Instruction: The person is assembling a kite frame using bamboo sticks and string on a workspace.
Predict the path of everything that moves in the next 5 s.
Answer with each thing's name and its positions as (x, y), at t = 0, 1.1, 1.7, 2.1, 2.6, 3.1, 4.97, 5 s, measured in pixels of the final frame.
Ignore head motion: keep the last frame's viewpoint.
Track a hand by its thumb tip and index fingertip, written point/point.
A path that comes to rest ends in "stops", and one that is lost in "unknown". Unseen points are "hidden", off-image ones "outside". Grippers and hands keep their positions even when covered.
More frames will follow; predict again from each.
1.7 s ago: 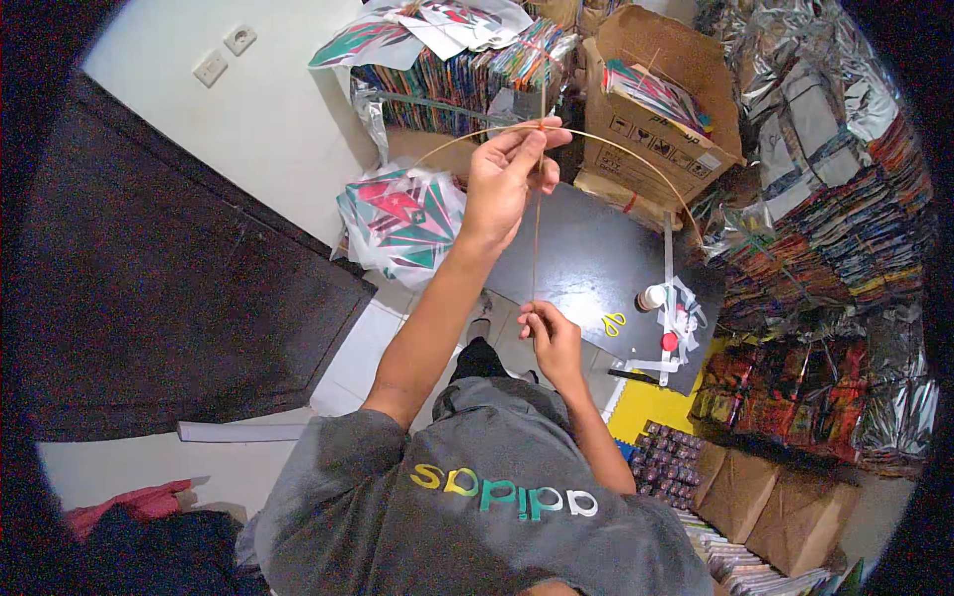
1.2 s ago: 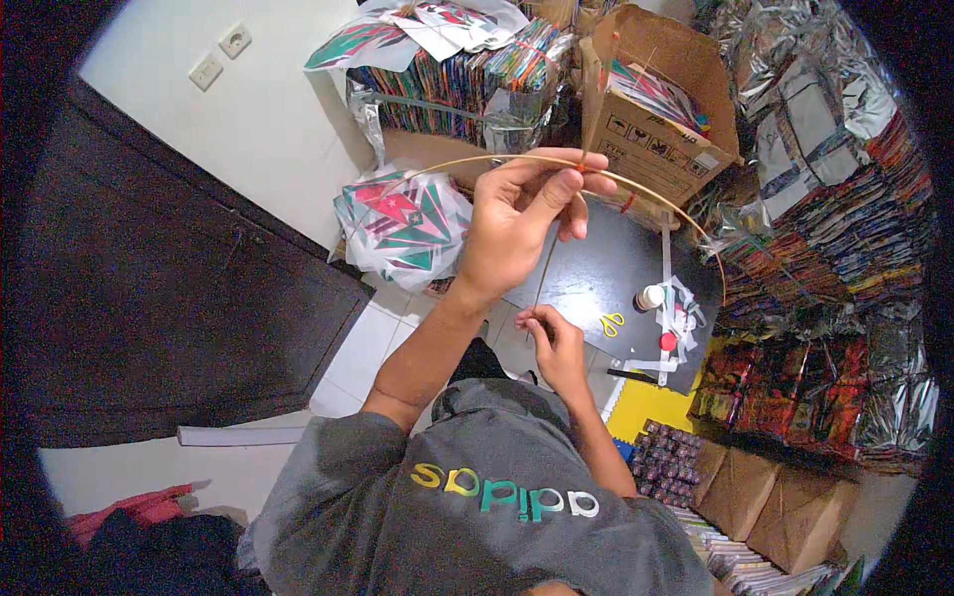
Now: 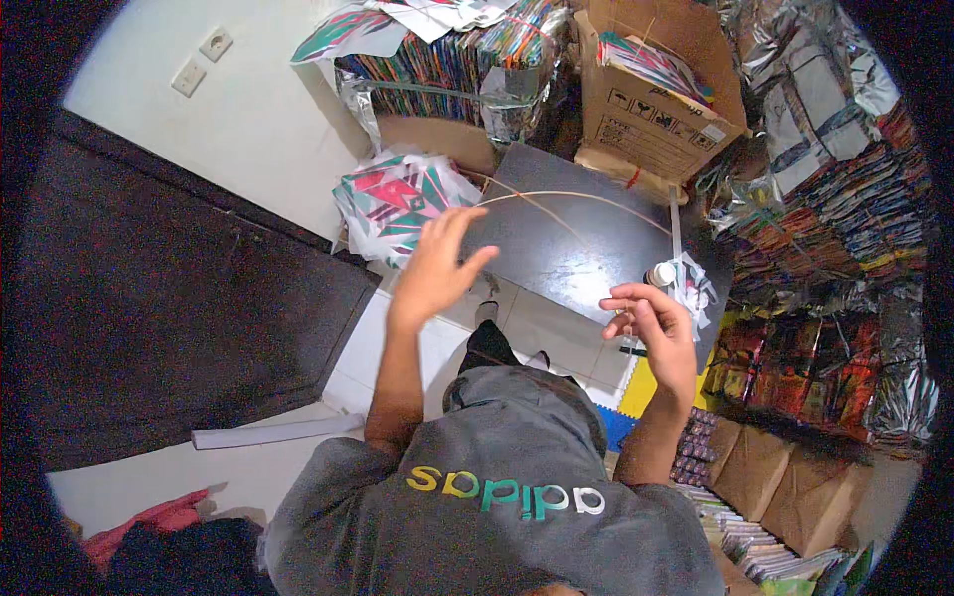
bamboo kite frame: (540, 209) (579, 236) (495, 133) (501, 53) (462, 123) (487, 98) (503, 126) (502, 126)
left hand: (484, 237)/(477, 206) (538, 238)/(542, 230) (489, 144)/(490, 137) (473, 195)/(475, 169) (450, 95)/(461, 103) (465, 73)/(492, 81) (498, 111)/(506, 110) (496, 112)/(505, 111)
right hand: (636, 300)/(615, 293) (668, 296)/(658, 289) (494, 200)/(492, 198) (529, 152)/(529, 151) (503, 217)/(498, 202) (560, 215)/(560, 198) (570, 256)/(567, 238) (574, 244)/(572, 226)

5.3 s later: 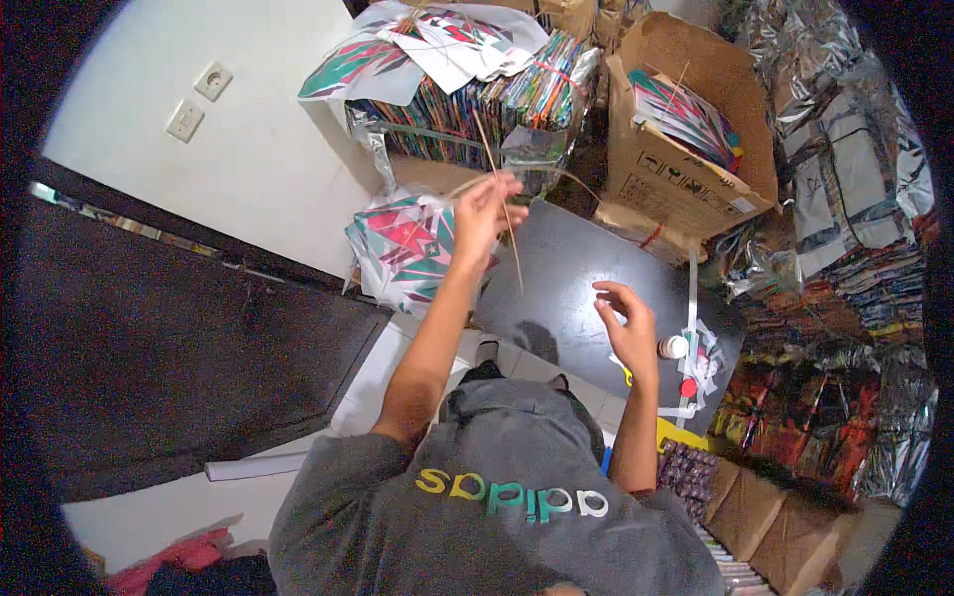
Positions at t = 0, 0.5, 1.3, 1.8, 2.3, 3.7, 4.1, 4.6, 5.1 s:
bamboo kite frame: (502, 197) (474, 166) (462, 197) (467, 184) (529, 237) (599, 307) (579, 282) (480, 198) (455, 171)
left hand: (501, 183)/(510, 178) (463, 144)/(472, 142) (460, 173)/(469, 172) (462, 162)/(474, 162) (529, 236)/(539, 238) (602, 314)/(601, 312) (579, 288)/(579, 286) (484, 183)/(493, 185) (450, 149)/(455, 142)
right hand: (601, 304)/(600, 290) (548, 302)/(544, 294) (477, 326)/(474, 328) (494, 332)/(493, 330) (546, 291)/(552, 278) (621, 332)/(616, 309) (597, 304)/(595, 281) (541, 289)/(544, 281) (513, 312)/(516, 302)

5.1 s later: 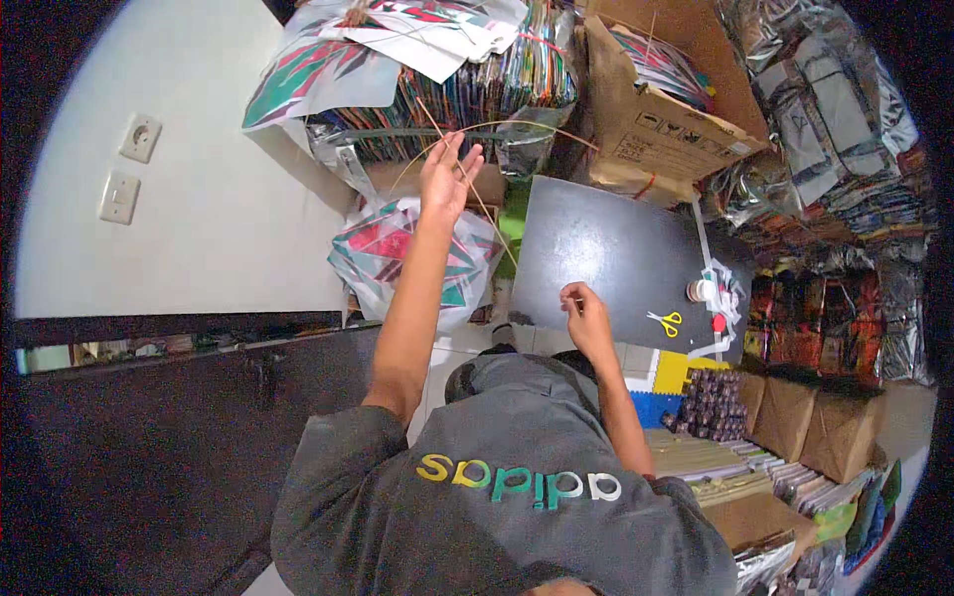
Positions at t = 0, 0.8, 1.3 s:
bamboo kite frame: (462, 168) (515, 195) (594, 281)
left hand: (453, 145)/(452, 135) (516, 184)/(514, 175) (597, 289)/(594, 266)
right hand: (563, 303)/(561, 291) (579, 334)/(581, 325) (597, 354)/(588, 352)

